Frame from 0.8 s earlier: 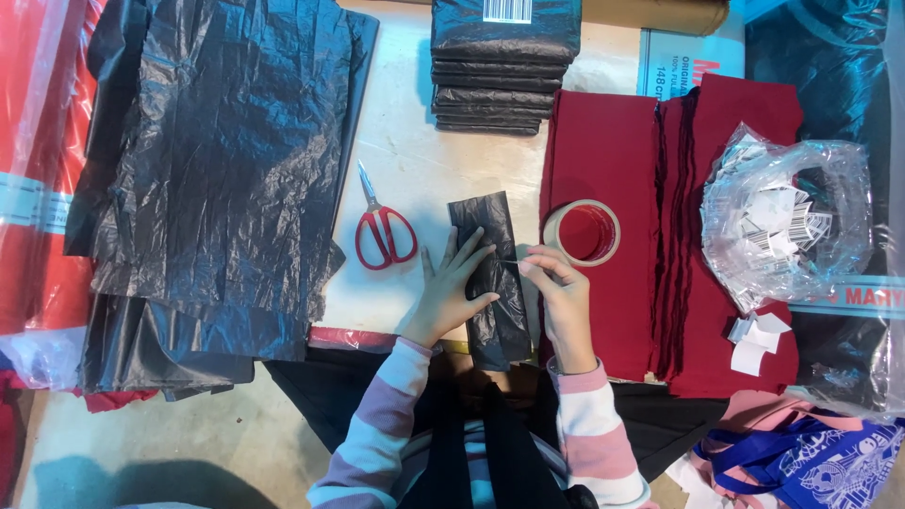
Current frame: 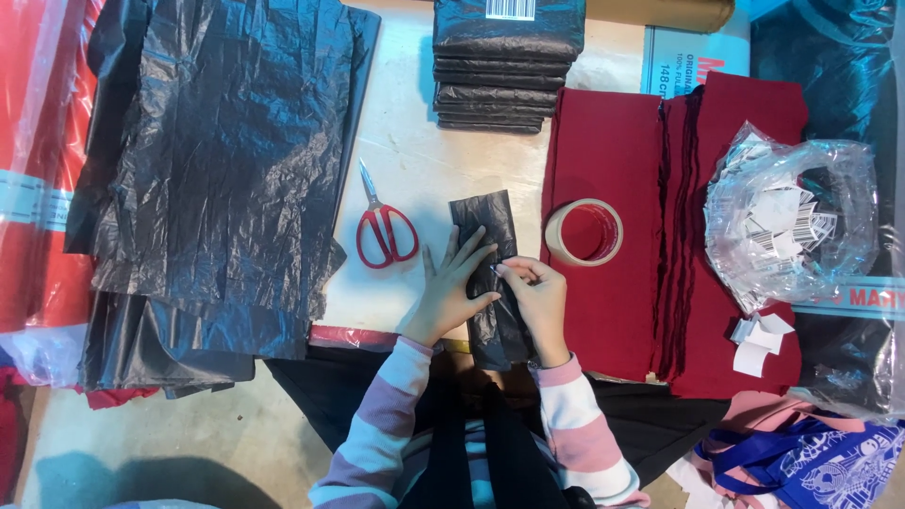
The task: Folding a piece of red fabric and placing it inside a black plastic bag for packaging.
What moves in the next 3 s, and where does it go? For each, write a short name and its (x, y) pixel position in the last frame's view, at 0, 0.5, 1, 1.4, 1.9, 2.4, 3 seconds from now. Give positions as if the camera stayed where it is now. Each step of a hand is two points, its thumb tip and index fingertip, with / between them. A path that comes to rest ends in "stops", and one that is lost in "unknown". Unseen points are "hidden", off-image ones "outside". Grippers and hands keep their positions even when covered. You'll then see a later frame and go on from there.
left hand: (500, 292)/(498, 246) (500, 292)/(497, 245) (499, 292)/(498, 245) (501, 285)/(501, 251) (497, 284)/(500, 250) (497, 281)/(500, 250) (483, 272)/(498, 249)
right hand: (498, 267)/(502, 261) (503, 270)/(503, 266) (499, 266)/(503, 260) (500, 266)/(503, 258) (499, 269)/(499, 262) (501, 271)/(501, 264) (499, 271)/(523, 247)

